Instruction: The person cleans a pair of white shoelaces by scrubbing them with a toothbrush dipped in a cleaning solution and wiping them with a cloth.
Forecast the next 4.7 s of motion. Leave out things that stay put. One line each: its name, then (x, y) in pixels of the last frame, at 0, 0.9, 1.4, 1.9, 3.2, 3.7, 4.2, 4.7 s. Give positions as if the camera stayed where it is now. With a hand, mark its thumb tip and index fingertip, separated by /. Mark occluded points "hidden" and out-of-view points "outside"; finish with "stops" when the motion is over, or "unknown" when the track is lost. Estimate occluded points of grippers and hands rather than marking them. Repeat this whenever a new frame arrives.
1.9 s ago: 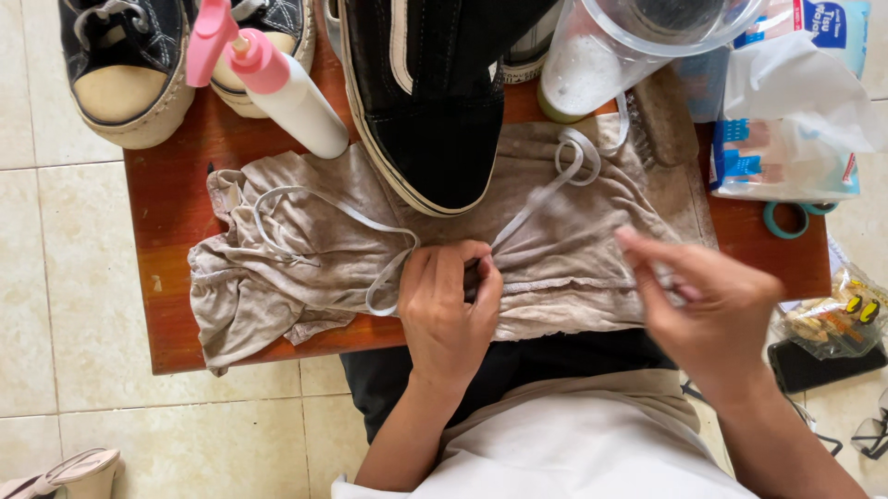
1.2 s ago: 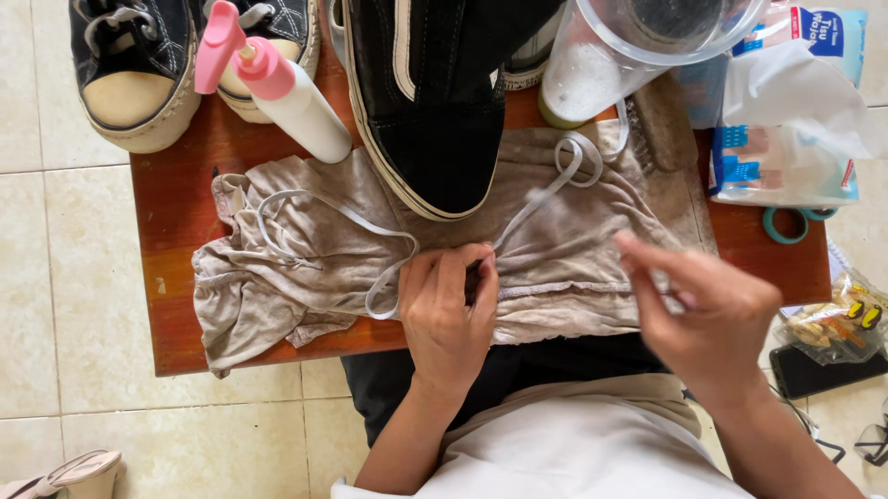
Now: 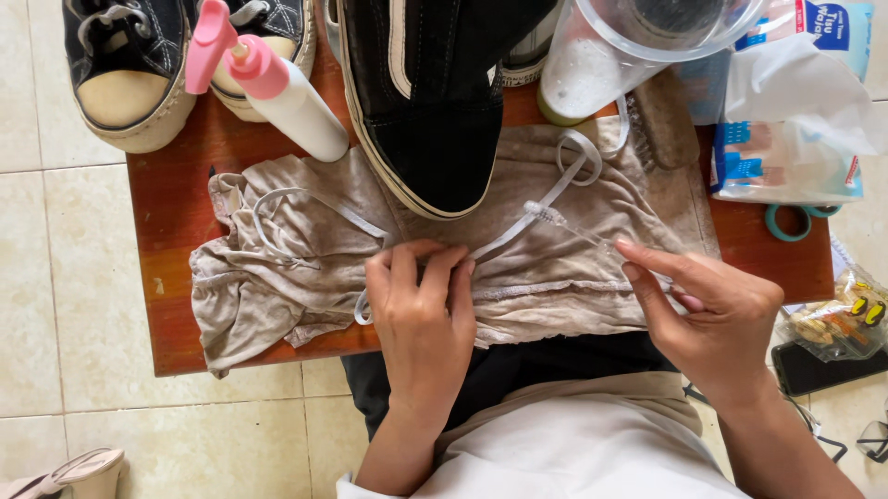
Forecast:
white shoelace: (497, 243) (511, 235) (502, 232) (507, 232) (528, 218) (521, 223) (518, 235) (526, 213)
clear plastic toothbrush: (608, 247) (620, 228) (579, 277) (624, 223) (839, 142) outside outside (736, 77)
left hand: (462, 262)/(462, 249) (491, 257)/(491, 274) (492, 256)/(494, 275) (492, 252)/(494, 268) (508, 248)/(500, 252) (514, 240)/(506, 247) (511, 260)/(503, 259) (515, 238)/(509, 235)
right hand: (628, 262)/(626, 245) (630, 262)/(625, 242) (609, 286)/(606, 263) (630, 256)/(629, 237) (854, 174)/outside outside outside (874, 178)/(824, 122)

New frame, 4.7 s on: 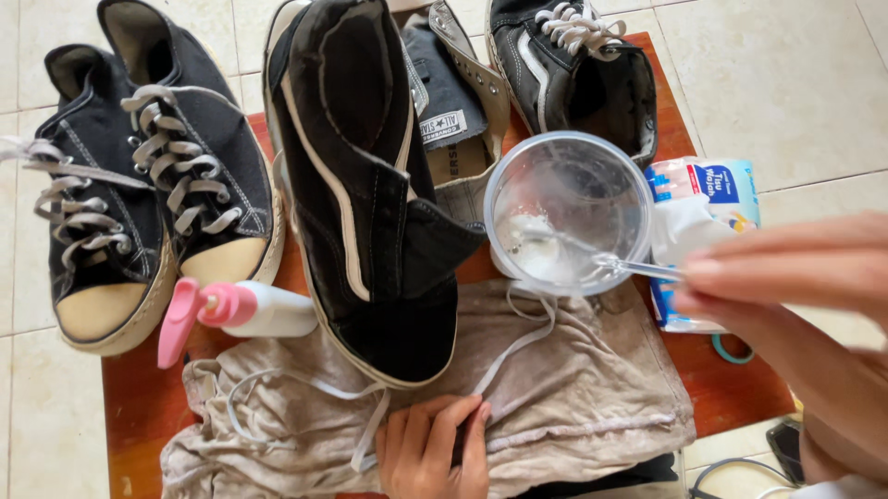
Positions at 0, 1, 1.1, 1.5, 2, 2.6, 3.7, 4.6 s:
white shoelace: (491, 371) (487, 397) (485, 397) (513, 399) (513, 414) (506, 365) (480, 382) (478, 376)
clear plastic toothbrush: (645, 269) (584, 409) (570, 424) (561, 435) (577, 419) (569, 405) (562, 417) (566, 405)
left hand: (484, 397)/(478, 397) (467, 430)/(468, 423) (469, 425)/(468, 414) (479, 419)/(472, 409) (491, 437)/(482, 437) (472, 431)/(489, 399) (453, 421)/(456, 420) (468, 418)/(459, 413)
right hand: (777, 366)/(724, 316) (627, 436)/(607, 418) (602, 443)/(584, 426) (585, 450)/(571, 436) (597, 438)/(584, 425) (595, 424)/(581, 414) (577, 433)/(567, 431) (582, 420)/(568, 414)

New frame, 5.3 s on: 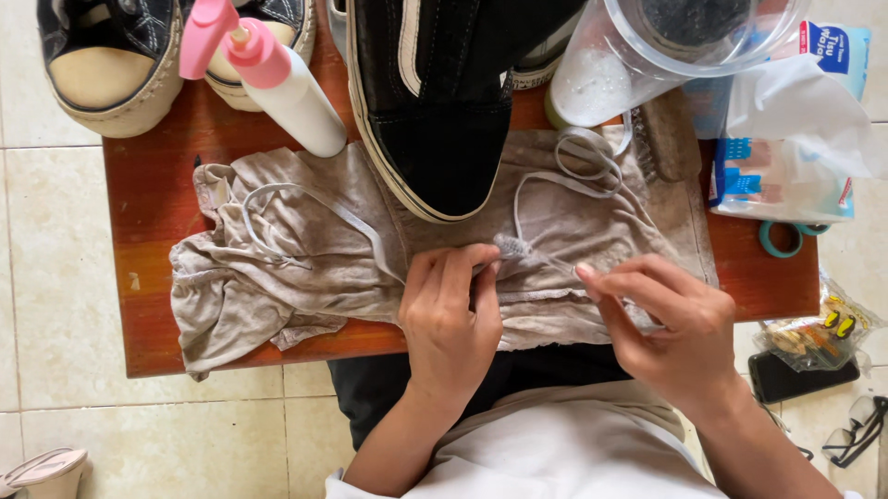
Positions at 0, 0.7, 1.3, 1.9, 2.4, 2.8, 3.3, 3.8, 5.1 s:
white shoelace: (518, 208) (525, 214) (527, 209) (536, 190) (535, 197) (536, 193) (535, 195) (536, 211) (528, 215)
clear plastic toothbrush: (572, 272) (608, 241) (600, 243) (597, 245) (579, 266) (593, 260) (591, 263) (587, 279) (583, 281)
right hand: (596, 276)/(594, 274) (616, 261)/(610, 251) (613, 262)/(600, 246) (605, 262)/(600, 252) (601, 280)/(590, 263) (611, 279)/(603, 265) (604, 280)/(600, 260) (602, 290)/(592, 275) (607, 285)/(600, 277)

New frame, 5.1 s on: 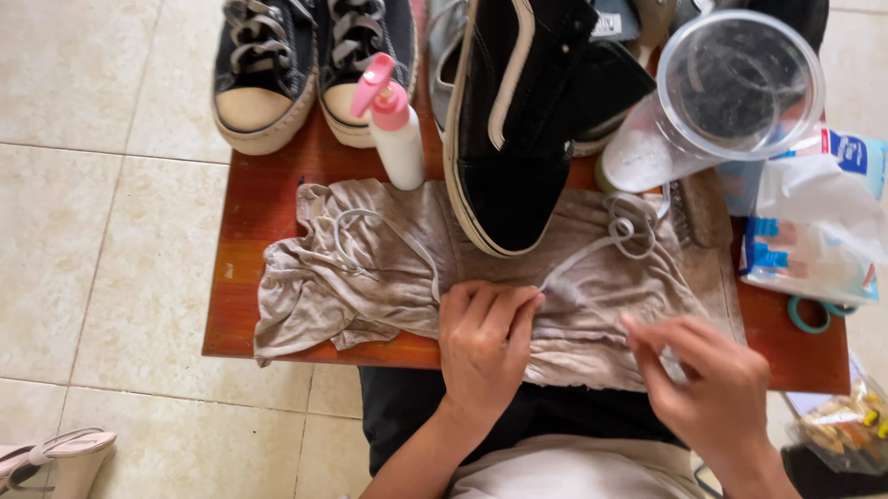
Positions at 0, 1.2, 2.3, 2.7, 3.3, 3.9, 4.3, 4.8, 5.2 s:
white shoelace: (576, 256) (585, 249) (592, 239) (607, 253) (600, 258) (600, 256) (602, 259) (593, 249) (609, 255)
clear plastic toothbrush: (619, 324) (608, 322) (655, 287) (660, 301) (654, 294) (648, 294) (608, 324) (653, 290) (642, 304)
left hand: (535, 294)/(533, 295) (530, 291)/(533, 291) (515, 300)/(529, 266) (540, 291)/(542, 290) (512, 304)/(533, 280) (536, 295)/(537, 294) (520, 311)/(545, 295) (518, 297)/(527, 294) (526, 299)/(529, 293)
right hand: (641, 331)/(635, 322) (628, 334)/(623, 323) (661, 310)/(656, 297) (653, 321)/(656, 322) (646, 320)/(646, 315) (644, 317)/(645, 318) (629, 332)/(625, 324) (658, 311)/(655, 303) (642, 323)/(643, 322)

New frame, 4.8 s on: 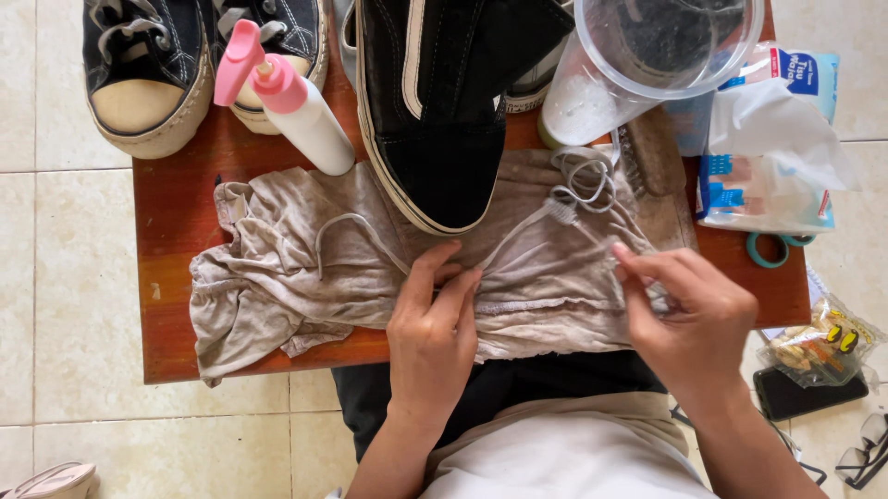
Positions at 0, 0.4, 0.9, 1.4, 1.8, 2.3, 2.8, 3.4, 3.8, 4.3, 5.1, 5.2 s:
white shoelace: (538, 215) (556, 218) (554, 213) (554, 210) (556, 210) (559, 204) (564, 207) (567, 204) (570, 197) (572, 206) (583, 204) (586, 201)
clear plastic toothbrush: (606, 248) (596, 266) (595, 264) (577, 287) (573, 277) (592, 265) (597, 256) (585, 270) (603, 254) (591, 273) (597, 249) (597, 251)
left hand: (467, 277)/(476, 273) (476, 277)/(478, 270) (512, 277)/(498, 279) (490, 271)/(488, 267) (498, 269)/(493, 263) (484, 275)/(493, 241) (503, 272)/(496, 264) (497, 270)/(483, 244) (482, 269)/(478, 259) (504, 275)/(489, 251) (492, 312)/(524, 266) (506, 319)/(520, 268)
right hand: (614, 270)/(610, 262) (597, 285)/(598, 285) (601, 277)/(600, 271) (593, 291)/(586, 284) (588, 284)/(584, 274) (596, 280)/(591, 275) (607, 270)/(601, 258) (603, 280)/(594, 267) (614, 271)/(607, 261) (608, 282)/(603, 272) (612, 278)/(605, 253) (612, 280)/(606, 254)

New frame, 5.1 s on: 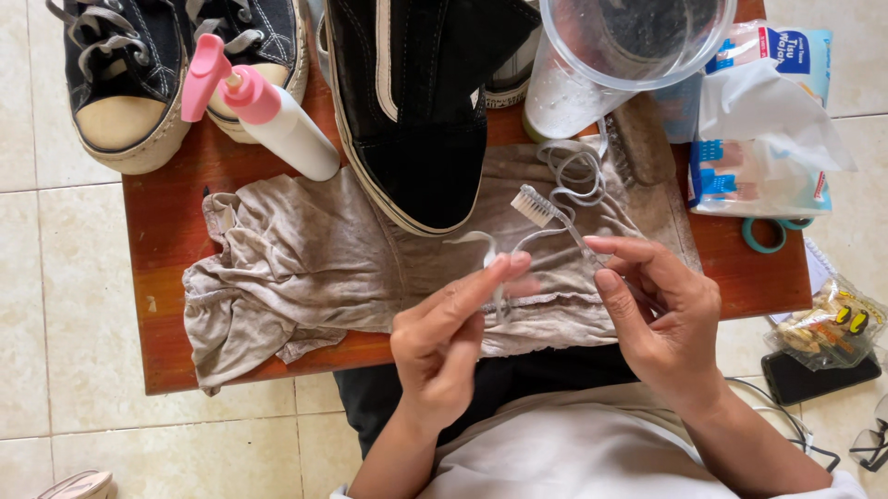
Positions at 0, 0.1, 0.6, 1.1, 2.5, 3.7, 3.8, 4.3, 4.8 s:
white shoelace: (562, 202) (564, 200) (575, 232) stops
clear plastic toothbrush: (584, 245) (584, 247) (586, 268) (566, 263) (577, 257) (570, 258) (596, 232) (558, 270) (594, 231)
left hand: (477, 315)/(505, 268) (489, 321)/(501, 270) (487, 266)/(484, 261) (513, 276)/(497, 264) (484, 270)/(475, 285) (482, 259)/(481, 262) (482, 259)/(481, 262) (495, 262)/(490, 261) (497, 279)/(482, 247)
right hand: (600, 274)/(592, 249) (601, 276)/(594, 250) (604, 283)/(596, 265) (591, 276)/(572, 258) (599, 267)/(584, 250) (586, 269)/(578, 250) (607, 255)/(597, 234) (579, 277)/(568, 258) (602, 258)/(594, 236)

